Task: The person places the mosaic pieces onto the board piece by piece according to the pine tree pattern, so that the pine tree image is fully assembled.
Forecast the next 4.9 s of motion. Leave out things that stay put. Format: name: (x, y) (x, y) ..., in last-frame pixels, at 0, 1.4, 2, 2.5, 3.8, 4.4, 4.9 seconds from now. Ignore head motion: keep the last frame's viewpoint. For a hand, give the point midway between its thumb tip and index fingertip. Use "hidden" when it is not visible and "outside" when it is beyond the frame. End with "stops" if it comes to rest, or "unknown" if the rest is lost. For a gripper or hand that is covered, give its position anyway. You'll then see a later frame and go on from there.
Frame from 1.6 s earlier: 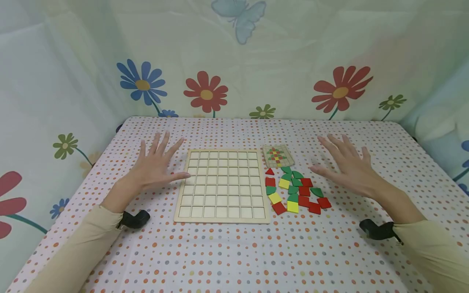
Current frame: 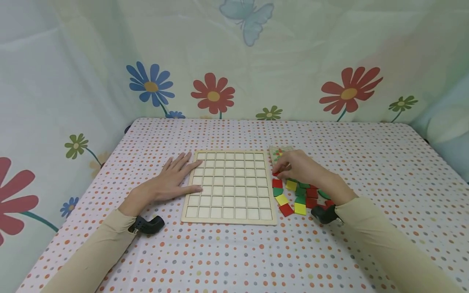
red triangle tile: (276, 174) (250, 161) (231, 155) stops
right hand: (286, 176) (261, 161) (240, 154) (239, 155) (243, 161) (281, 193) (283, 195)

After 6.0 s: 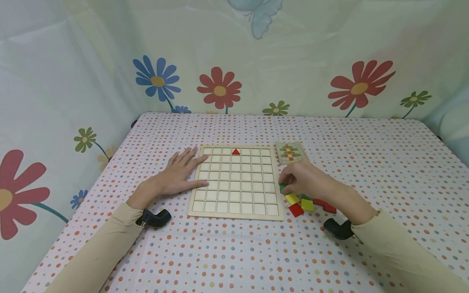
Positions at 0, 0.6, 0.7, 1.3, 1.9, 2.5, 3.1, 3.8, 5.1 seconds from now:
green quarter-circle tile: (283, 188) (283, 188) (284, 188) (284, 187) (264, 168) (228, 159) stops
right hand: (291, 191) (291, 191) (291, 191) (291, 191) (272, 172) (236, 157) (233, 156) (234, 157) (259, 185)

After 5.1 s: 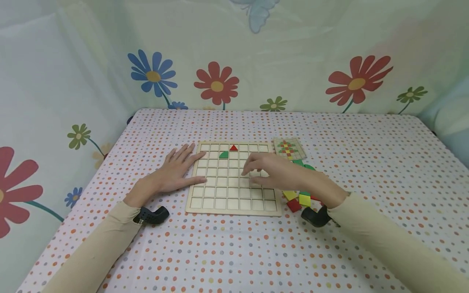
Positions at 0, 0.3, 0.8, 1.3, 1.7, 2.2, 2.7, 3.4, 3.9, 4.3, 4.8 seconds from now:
red square tile: (294, 205) (294, 205) (294, 205) (292, 204) (291, 204) (291, 203) (281, 191) (236, 153) (233, 154) stops
right hand: (256, 182) (271, 211) (298, 214) (296, 210) (295, 209) (298, 209) (290, 194) (246, 152) (242, 152) stops

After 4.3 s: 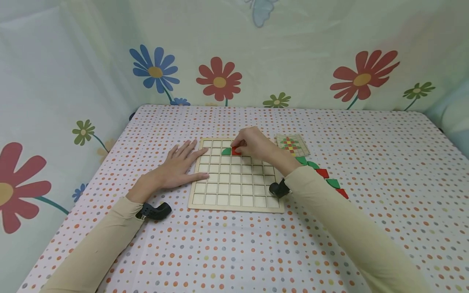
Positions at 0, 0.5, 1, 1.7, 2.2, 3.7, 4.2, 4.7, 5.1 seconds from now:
right hand: (244, 150) (243, 150) (251, 152) (305, 185) (316, 193) (317, 192) (316, 193) (315, 195) (311, 188)

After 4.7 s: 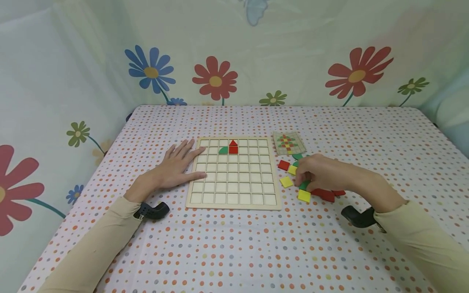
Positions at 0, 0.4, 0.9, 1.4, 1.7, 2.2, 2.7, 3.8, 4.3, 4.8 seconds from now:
green quarter-circle tile: (304, 186) (302, 178) (280, 160) (253, 151) (246, 149) stops
right hand: (312, 192) (307, 185) (290, 164) (263, 151) (255, 148) (250, 149) (249, 148) (281, 163) (308, 170) (308, 167)

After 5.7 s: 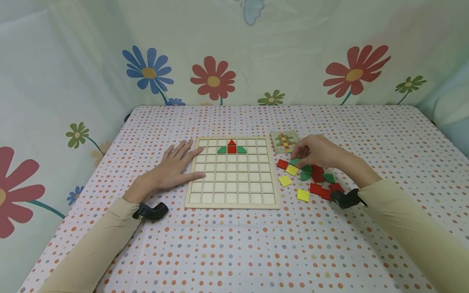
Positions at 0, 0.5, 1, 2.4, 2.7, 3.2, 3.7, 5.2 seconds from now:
green quarter-circle tile: (295, 162) (286, 154) (230, 154) (211, 159) stops
right hand: (305, 165) (294, 157) (241, 154) (220, 157) (219, 156) (234, 166) (283, 168) (287, 164)

